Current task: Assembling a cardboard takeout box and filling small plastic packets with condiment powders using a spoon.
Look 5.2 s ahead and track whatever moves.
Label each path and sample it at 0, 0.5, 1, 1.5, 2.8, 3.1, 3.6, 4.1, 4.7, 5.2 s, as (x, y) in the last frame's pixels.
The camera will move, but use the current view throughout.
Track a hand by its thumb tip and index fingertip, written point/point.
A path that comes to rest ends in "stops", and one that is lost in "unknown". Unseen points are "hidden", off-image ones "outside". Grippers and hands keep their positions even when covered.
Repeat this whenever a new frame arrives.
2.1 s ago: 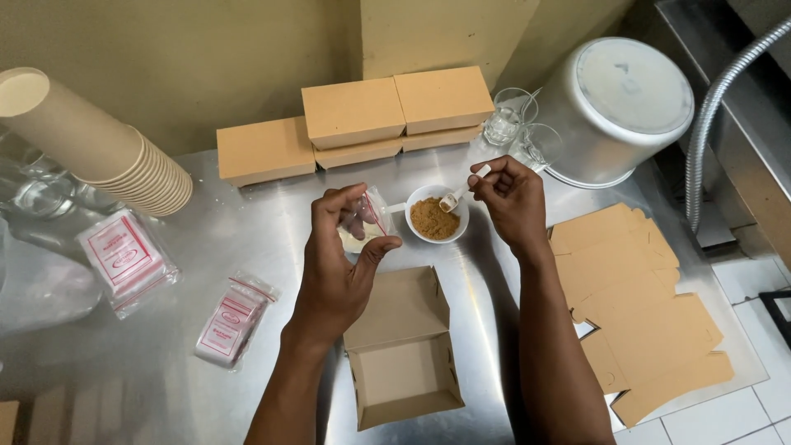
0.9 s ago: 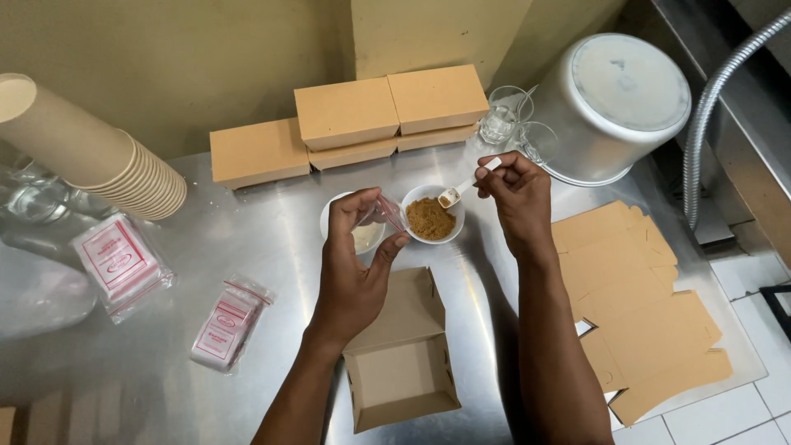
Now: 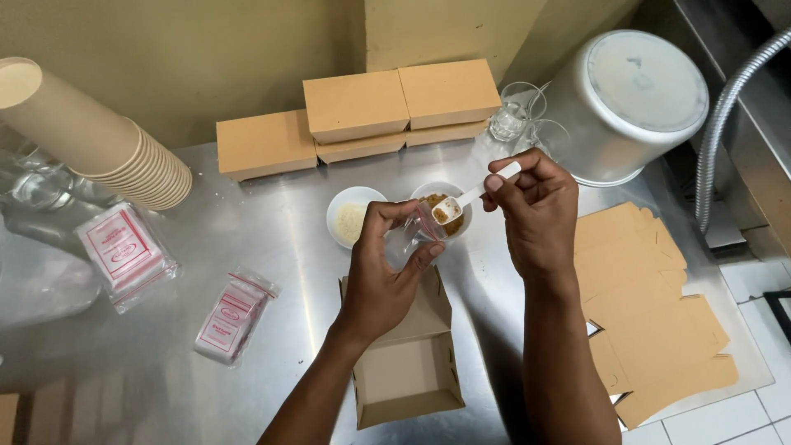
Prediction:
small white plastic spoon: (476, 193) (454, 208) (438, 222) (437, 226) (466, 191) (460, 193) (474, 185) (478, 194) (438, 215) (447, 215)
small clear zip bag: (412, 235) (408, 236) (412, 233) (414, 232) (393, 220) (394, 224) (399, 223) (413, 220) stops
left hand: (439, 242)/(416, 207) (444, 243)/(416, 202) (445, 241)/(422, 199) (440, 240)/(420, 201) (412, 227)/(389, 191) (416, 227)/(393, 192) (418, 229)/(399, 195) (433, 238)/(416, 202) stops
right hand: (487, 176)/(492, 169) (458, 199)/(467, 187) (439, 222)/(448, 213) (456, 221)/(454, 214) (472, 184)/(481, 182) (464, 188)/(473, 184) (484, 171)/(488, 171) (491, 181)/(501, 178) (442, 213)/(454, 202) (460, 214)/(464, 205)

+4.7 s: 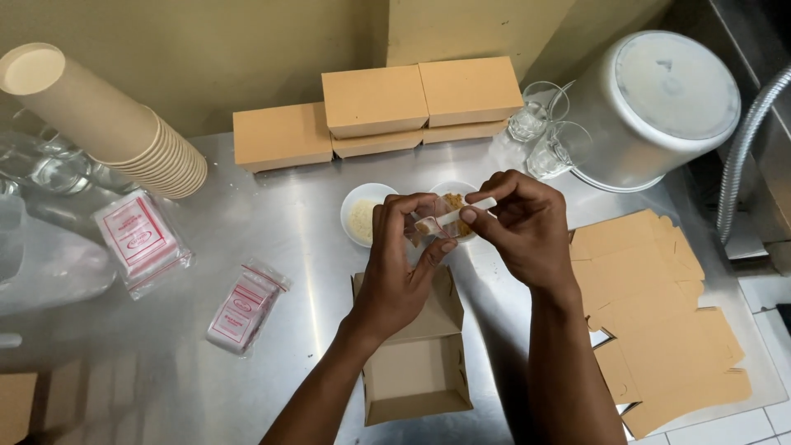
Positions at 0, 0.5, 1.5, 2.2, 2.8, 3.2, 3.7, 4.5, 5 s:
small white plastic spoon: (455, 215) (464, 216) (511, 189) (471, 194) (470, 194) (486, 187) (499, 198) (459, 216) (454, 218)
small clear zip bag: (428, 225) (427, 225) (422, 219) (407, 214) (405, 214) (411, 215) (431, 223) stops
left hand: (452, 237)/(436, 200) (450, 237)/(437, 201) (438, 231)/(429, 198) (424, 223)/(411, 185) (425, 222)/(412, 186) (430, 225)/(418, 190) (449, 239)/(438, 200) stops
right hand: (460, 213)/(473, 203) (478, 216)/(482, 206) (532, 175)/(535, 173) (477, 183)/(482, 179) (477, 183)/(482, 181) (496, 171)/(503, 174) (515, 182)/(527, 183) (472, 214)/(476, 207) (464, 218)/(468, 208)

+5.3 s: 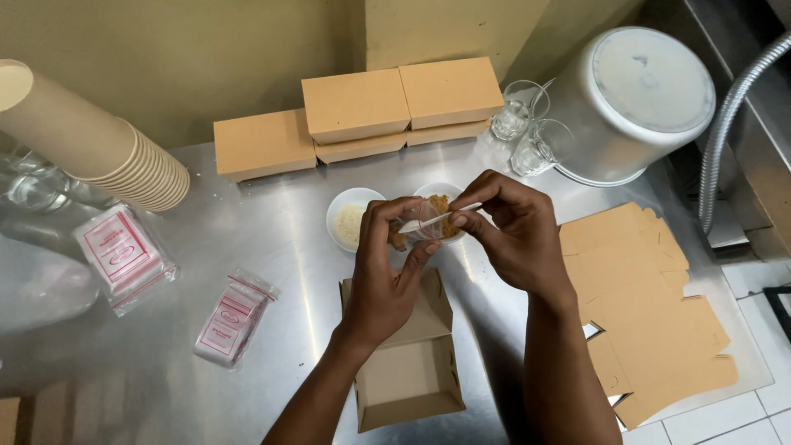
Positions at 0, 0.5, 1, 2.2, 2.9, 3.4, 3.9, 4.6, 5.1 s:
small white plastic spoon: (439, 219) (475, 189) (460, 197) hidden hidden hidden hidden hidden hidden
small clear zip bag: (417, 226) (382, 220) (391, 222) (420, 233) (413, 233) (410, 232) (417, 230) stops
left hand: (434, 240)/(421, 202) (407, 224)/(383, 188) (417, 230)/(388, 192) (406, 229)/(410, 226) (406, 231)/(411, 228) (408, 231)/(409, 225) (406, 233)/(407, 232) (389, 228)/(395, 226) (414, 235)/(416, 230)
right hand: (449, 215)/(454, 205) (481, 183)/(491, 176) (467, 181)/(487, 158) (429, 224)/(434, 220) (415, 231)/(415, 227) (420, 231)/(422, 230) (430, 224)/(431, 222) (432, 226)/(431, 217) (418, 238)/(421, 236)

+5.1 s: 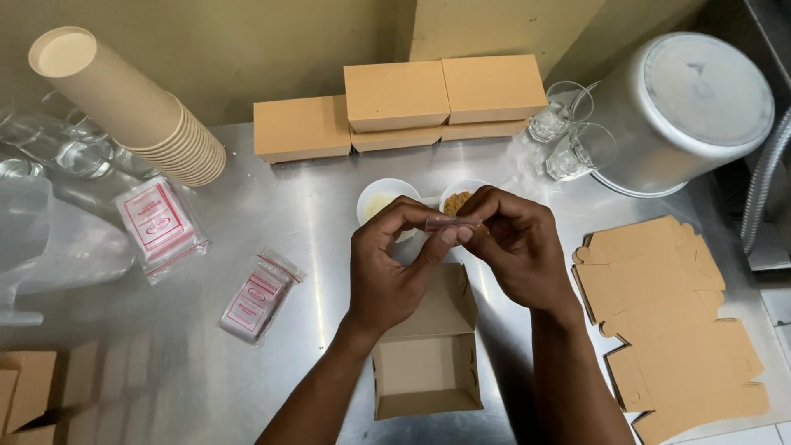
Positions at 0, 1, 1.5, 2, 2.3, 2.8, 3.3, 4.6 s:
small clear zip bag: (451, 227) (440, 225) (452, 211) (451, 198) (453, 198) (455, 207) (457, 212) (406, 364)
left hand: (450, 228)/(452, 223) (438, 224)/(429, 196) (435, 217)/(438, 224) (437, 217)/(439, 220) (437, 219)/(440, 218) (437, 222)/(440, 220) (452, 235)/(442, 215) (372, 213)/(364, 212)
right hand: (451, 232)/(454, 231) (452, 223)/(453, 222) (459, 222)/(458, 226) (454, 224)/(455, 224) (458, 223)/(461, 225) (475, 213)/(475, 208) (477, 214)/(480, 209) (443, 280)/(440, 287)

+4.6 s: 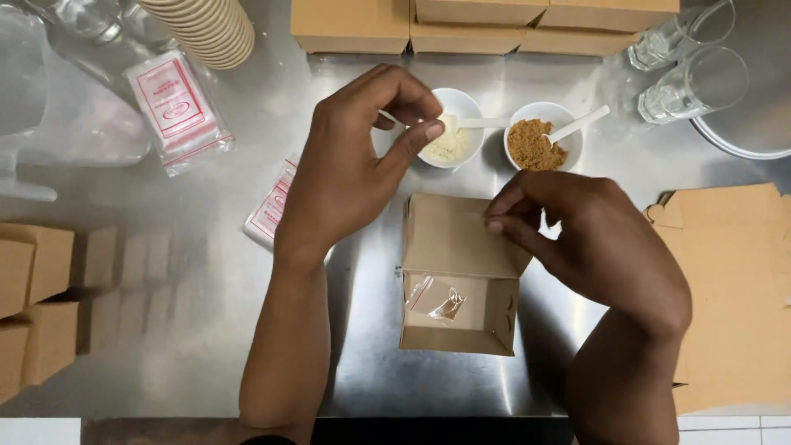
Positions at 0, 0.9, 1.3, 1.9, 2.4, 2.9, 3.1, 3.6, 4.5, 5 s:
red-labeled pack of zip bags: (279, 210) (316, 189) (415, 158) (474, 147) (501, 151) (506, 160) (506, 159) (498, 151) (477, 133) (369, 112)
small clear zip bag: hidden hidden hidden hidden hidden hidden hidden (522, 153) (579, 134) (570, 132)
left hand: (440, 123)/(430, 120) (331, 190)/(336, 139) (427, 188)/(448, 113) (503, 157)/(559, 113) (499, 182)/(525, 111) (504, 178)/(540, 116) (498, 177)/(534, 113) (485, 177)/(520, 102) (483, 162)/(506, 139) (365, 139)/(386, 66)
right hand: (501, 218)/(496, 226) (590, 150)/(581, 171) (493, 175)/(487, 162) (515, 168)/(511, 156) (530, 159)/(524, 146) (520, 162)/(520, 159) (523, 162)/(520, 152) (537, 152)/(550, 160) (607, 122)/(638, 104) (622, 118)/(645, 98)

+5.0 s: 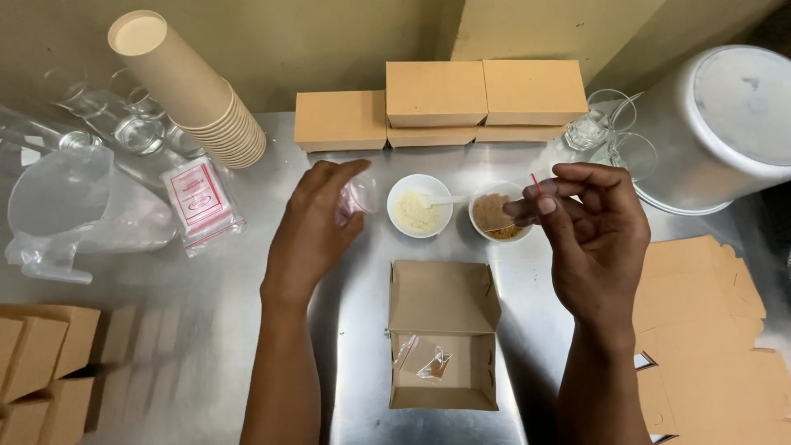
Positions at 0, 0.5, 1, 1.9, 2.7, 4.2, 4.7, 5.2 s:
red-labeled pack of zip bags: (355, 198) (305, 199) (292, 214) stops
small clear zip bag: (510, 206) (493, 204) (475, 206) (466, 240) (461, 230) (467, 232) (468, 231) (440, 221)
left hand: (354, 218)/(367, 162) (312, 215)/(306, 165) (484, 241)/(469, 229) (463, 237)/(459, 242) (462, 245)/(458, 243) (484, 244)/(479, 194) (487, 251)/(487, 197) (470, 243)/(458, 187)
right hand: (545, 195)/(561, 179) (525, 203)/(523, 185) (491, 225)/(501, 222) (475, 237)/(483, 236) (491, 228)/(474, 233) (495, 246)/(479, 226) (488, 246)/(477, 245) (498, 223)/(491, 194)

